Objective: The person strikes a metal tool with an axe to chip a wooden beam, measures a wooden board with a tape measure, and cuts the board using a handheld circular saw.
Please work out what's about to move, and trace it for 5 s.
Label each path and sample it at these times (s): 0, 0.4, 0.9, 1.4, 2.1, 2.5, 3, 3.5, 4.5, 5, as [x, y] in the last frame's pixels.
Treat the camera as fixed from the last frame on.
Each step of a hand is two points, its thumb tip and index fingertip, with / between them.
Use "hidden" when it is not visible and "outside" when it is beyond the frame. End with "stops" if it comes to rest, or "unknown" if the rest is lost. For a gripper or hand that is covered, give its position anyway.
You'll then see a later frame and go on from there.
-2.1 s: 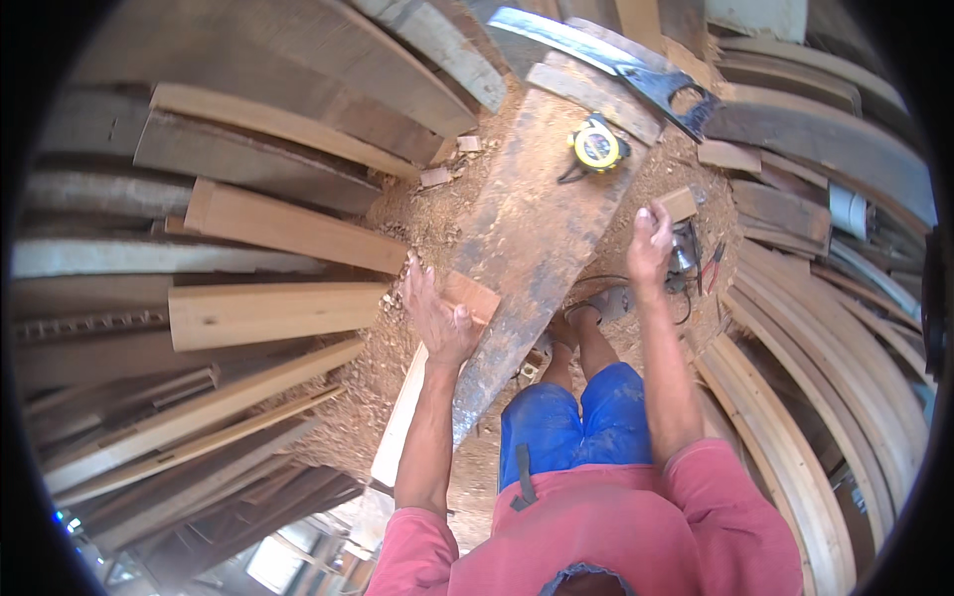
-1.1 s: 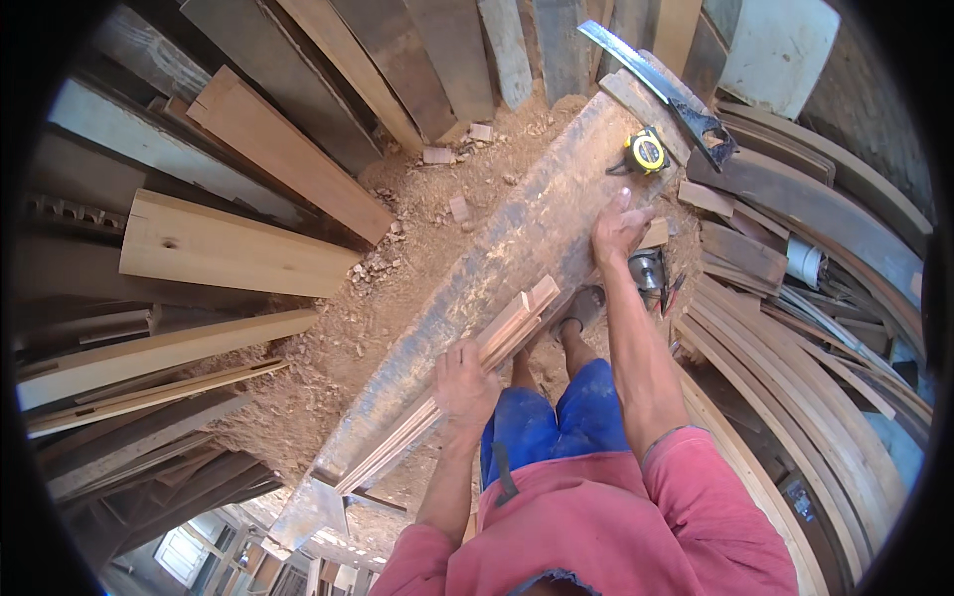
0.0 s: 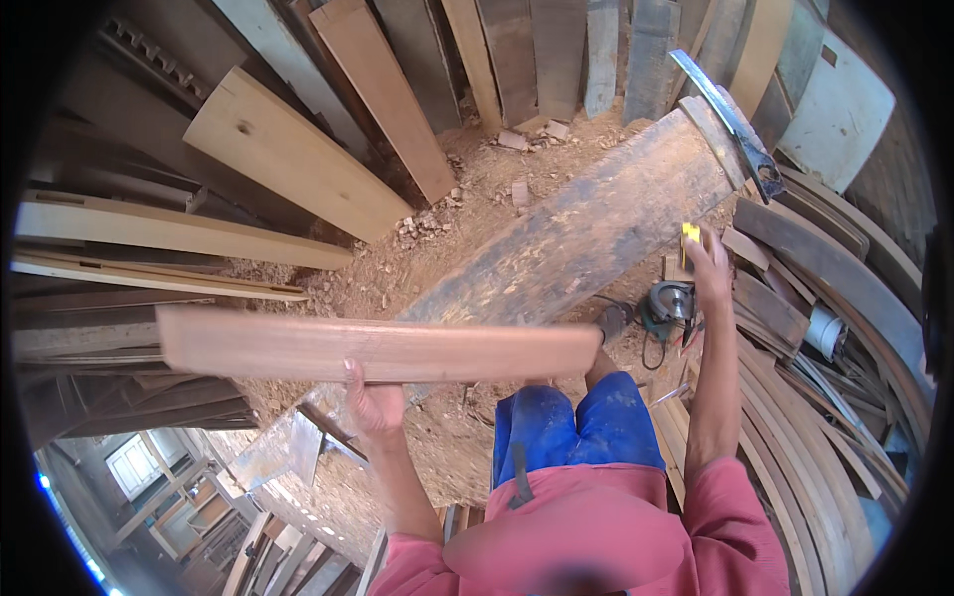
long reddish wooden board: [380, 349] [494, 318] stops
yellow and black tape measure: [692, 240] [667, 305] [517, 393] [503, 332] [635, 238] [653, 226] [654, 222] [653, 221] [638, 222] [636, 240]
left hand: [354, 361]/[356, 334] [428, 361]/[437, 349] [521, 394]/[525, 382] [361, 408]/[361, 404] [351, 402]/[353, 404] [340, 404]/[340, 405] [340, 406]/[338, 406] [345, 405]/[349, 413] [421, 393]/[388, 372] [435, 385]/[397, 362]
right hand: [687, 240]/[690, 225] [679, 291]/[664, 276] [521, 403]/[510, 350] [533, 340]/[508, 315] [639, 258]/[618, 226] [656, 243]/[637, 214] [657, 242]/[636, 215] [659, 244]/[637, 216] [647, 248]/[627, 220] [643, 262]/[624, 234]

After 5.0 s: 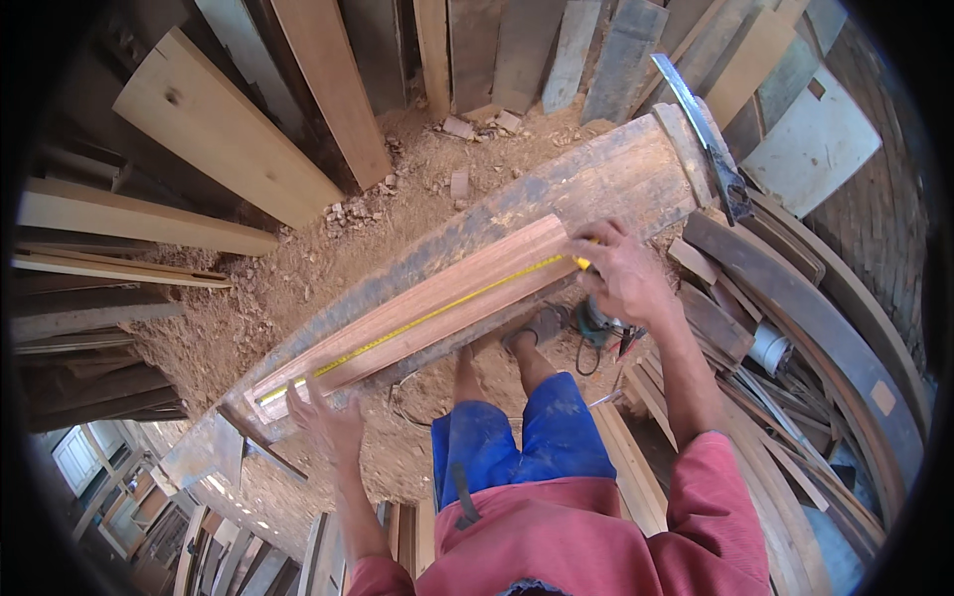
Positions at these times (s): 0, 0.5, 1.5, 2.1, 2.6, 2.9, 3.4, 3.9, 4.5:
yellow and black tape measure: [587, 255] [626, 286] [489, 299] [392, 339] [500, 248] [572, 209] [590, 194] [567, 240] [660, 197]
left hand: [354, 392]/[313, 368] [424, 363]/[398, 303] [398, 334]/[359, 279] [291, 390]/[285, 380] [254, 400]/[255, 399] [258, 392]/[261, 393] [254, 394]/[254, 395] [248, 397]/[247, 393] [404, 341]/[390, 288]
right hand: [590, 277]/[571, 245] [624, 297]/[617, 267] [515, 310]/[494, 279] [422, 346]/[396, 317] [507, 268]/[481, 235] [568, 229]/[548, 196] [588, 214]/[567, 182] [563, 256]/[537, 231] [653, 212]/[668, 174]

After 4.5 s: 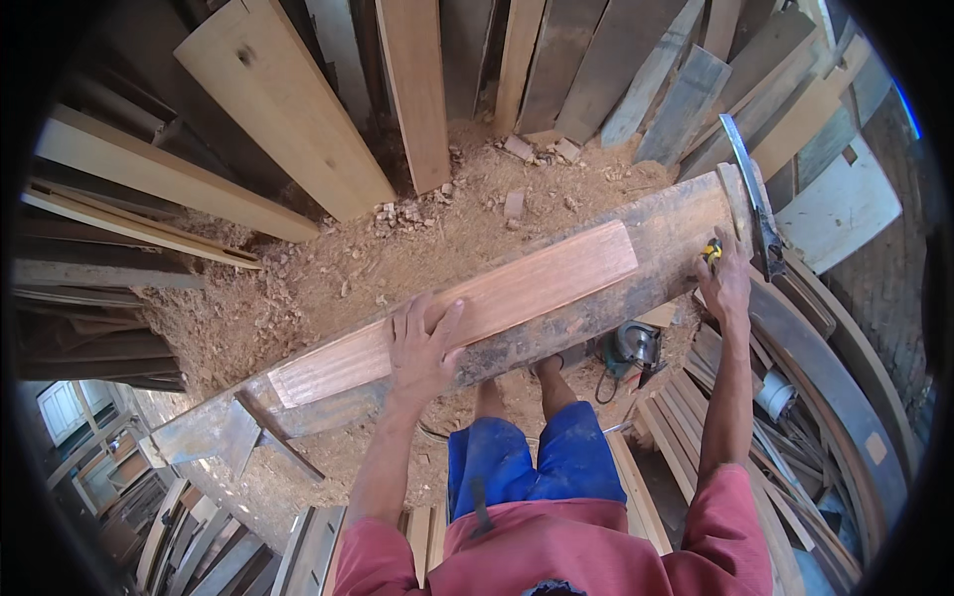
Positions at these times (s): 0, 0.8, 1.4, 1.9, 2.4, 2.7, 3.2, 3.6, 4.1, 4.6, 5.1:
yellow and black tape measure: [714, 250] [712, 244] [712, 244] [712, 244] [712, 244] [712, 244] [712, 244] [712, 244] [710, 236] [732, 237] [732, 237]
wooden T-square saw guide: [234, 435] [234, 435] [245, 402] [507, 253] [536, 214] [538, 212] [539, 211] [551, 211] [544, 214] [531, 214] [486, 229]
left hand: [460, 353]/[458, 300] [294, 420]/[273, 435] [330, 442]/[308, 437] [474, 393]/[474, 353] [488, 352]/[509, 303] [494, 353]/[517, 319] [495, 352]/[516, 318] [495, 352]/[518, 320] [489, 348]/[509, 317] [473, 348]/[493, 322] [461, 348]/[489, 322]
right hand: [703, 262]/[720, 228] [627, 251]/[641, 224] [565, 337]/[581, 306] [535, 349]/[532, 337] [551, 309]/[549, 303] [555, 308]/[552, 298] [558, 310]/[554, 299] [572, 310]/[563, 298] [693, 249]/[722, 224] [687, 328]/[692, 316] [579, 363]/[586, 349]

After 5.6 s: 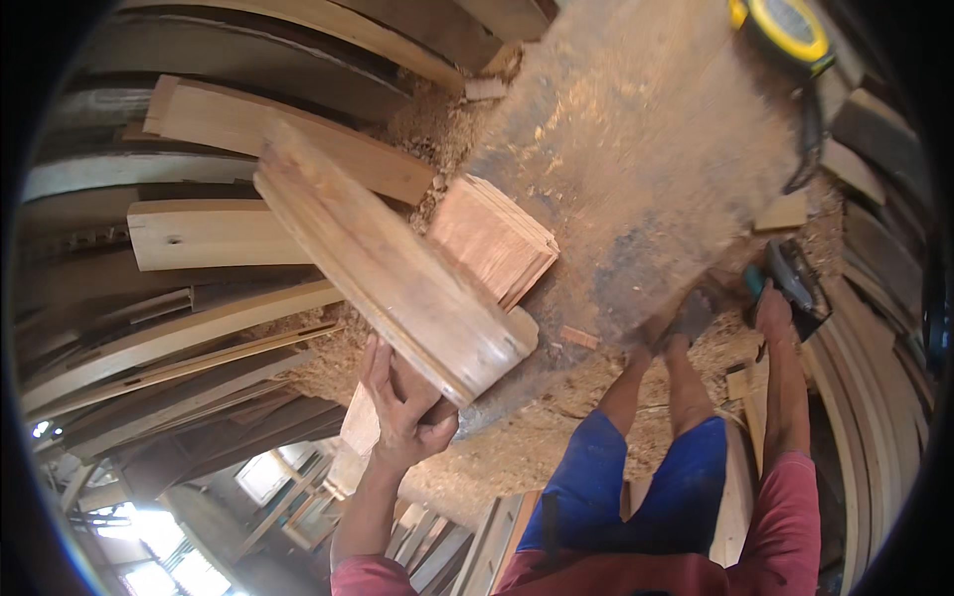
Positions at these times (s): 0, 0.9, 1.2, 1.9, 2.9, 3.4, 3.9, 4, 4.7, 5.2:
wooden T-square saw guide: [388, 271] [408, 206] [409, 206] [409, 207] [408, 204] [404, 202] [403, 192] [403, 190] [400, 190] [398, 198]
teal handheld circular saw: [787, 286] [703, 560] outside [560, 581] outside [395, 556] [345, 538] [340, 538] [315, 511] [300, 523]
left hand: [446, 405]/[443, 384] [486, 375]/[482, 335] [483, 378]/[479, 338] [483, 386]/[477, 348] [494, 380]/[440, 325] [496, 381]/[445, 333] [499, 380]/[453, 323] [497, 378]/[455, 322] [489, 373]/[448, 327] [492, 377]/[447, 327]
right hand: [765, 308]/[770, 286] [722, 520]/[743, 489] [687, 586]/[723, 540] [628, 561]/[658, 504] outside/[578, 573] [494, 563]/[516, 523] [443, 549]/[456, 511] [438, 547]/[442, 509] [421, 521]/[418, 479] [403, 517]/[403, 457]

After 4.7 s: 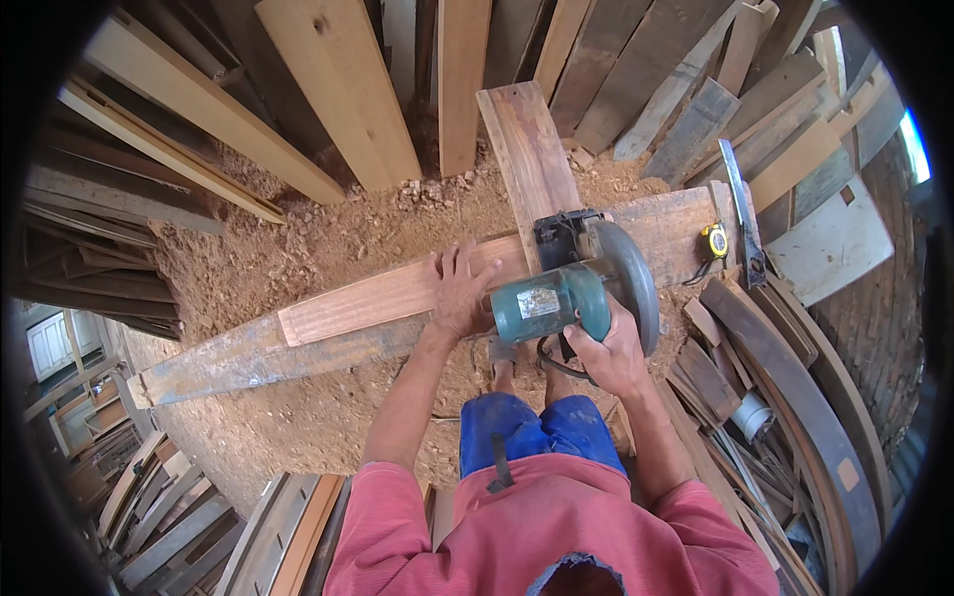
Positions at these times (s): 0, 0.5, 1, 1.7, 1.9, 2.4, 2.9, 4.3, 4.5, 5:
teal handheld circular saw: [577, 291] [580, 289] [667, 353] [649, 333] [646, 332] [641, 333] [640, 335] [585, 311] [582, 305] [574, 273]
right hand: [573, 329]/[573, 307] [575, 320]/[577, 292] [662, 395]/[666, 371] [645, 378]/[647, 354] [641, 377]/[643, 354] [637, 381]/[639, 358] [635, 380]/[638, 358] [574, 363]/[578, 339] [573, 356]/[576, 331] [567, 319]/[567, 296]

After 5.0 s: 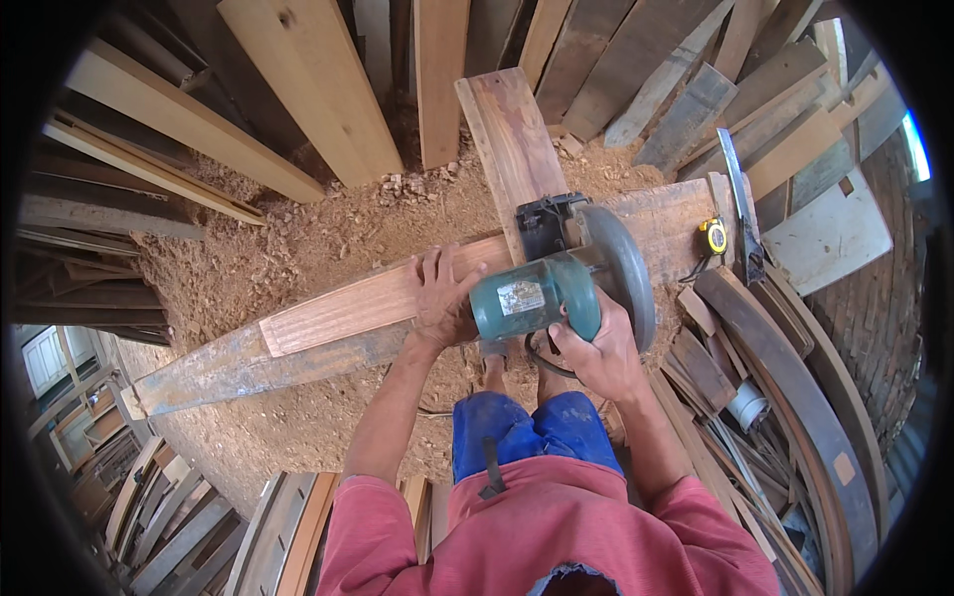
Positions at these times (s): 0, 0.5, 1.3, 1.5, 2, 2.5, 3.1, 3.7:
wooden T-square saw guide: [519, 177] [516, 174] [509, 168] [512, 172] [519, 182] [471, 207] [425, 205] [384, 208]
teal handheld circular saw: [566, 282] [560, 260] [545, 209] [561, 187] [682, 393] [630, 396] [626, 370] [609, 361]
left hand: [479, 316]/[486, 266] [491, 319]/[473, 253] [486, 317]/[482, 270] [485, 316]/[488, 263] [477, 313]/[475, 263] [420, 311]/[442, 265] [403, 313]/[418, 261] [384, 335]/[393, 296]
right hand: [559, 332]/[559, 305] [552, 298]/[555, 278] [531, 229]/[543, 222] [542, 201]/[554, 194] [673, 421]/[679, 392] [615, 400]/[625, 393] [605, 371]/[607, 369] [569, 347]/[576, 338]

